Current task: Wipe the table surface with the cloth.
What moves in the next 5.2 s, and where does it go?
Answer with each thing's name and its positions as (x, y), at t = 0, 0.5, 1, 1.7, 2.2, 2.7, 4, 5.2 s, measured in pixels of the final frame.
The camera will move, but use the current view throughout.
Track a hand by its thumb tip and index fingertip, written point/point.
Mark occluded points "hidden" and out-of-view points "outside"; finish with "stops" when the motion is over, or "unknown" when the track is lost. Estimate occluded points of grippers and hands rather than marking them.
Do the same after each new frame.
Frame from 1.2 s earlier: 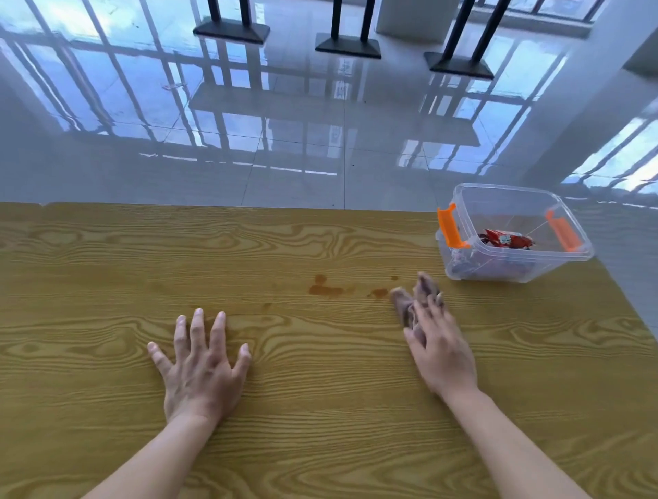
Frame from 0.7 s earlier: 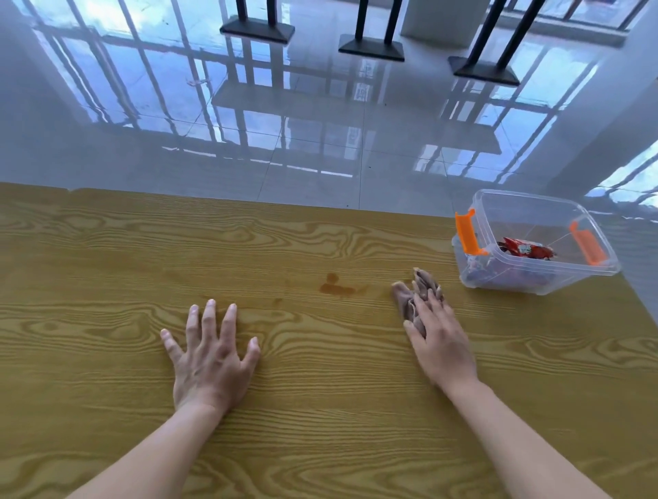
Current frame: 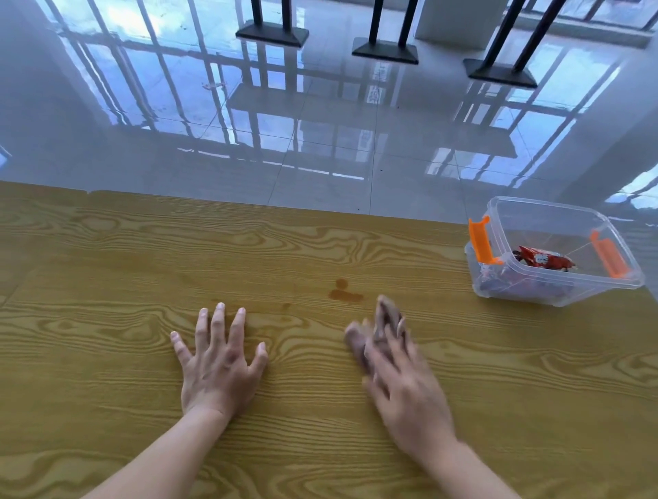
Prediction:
crumpled gray-brown cloth: (375, 331) (357, 343) (349, 346) (357, 263) (334, 293) (314, 305) (343, 289) (175, 306)
left hand: (263, 344)/(241, 310) (263, 343)/(241, 311) (262, 345)/(240, 311) (262, 344)/(240, 311) (262, 343)/(240, 311) (220, 360)/(211, 320) (217, 366)/(206, 326) (124, 373)/(125, 331)
right hand: (368, 381)/(371, 342) (360, 388)/(358, 351) (358, 389)/(352, 355) (346, 286)/(352, 264) (318, 327)/(328, 293) (304, 339)/(314, 306) (319, 315)/(336, 287) (171, 345)/(176, 312)

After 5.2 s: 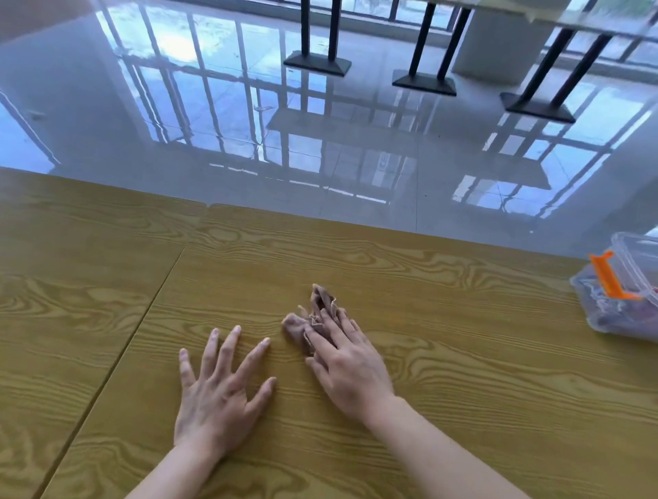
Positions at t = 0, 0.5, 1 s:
crumpled gray-brown cloth: (311, 319) (348, 318) (258, 323)
left hand: (272, 381)/(265, 340) (271, 384)/(255, 340) (245, 352)/(233, 305)
right hand: (312, 357)/(310, 325) (334, 357)/(343, 327) (273, 356)/(274, 308)

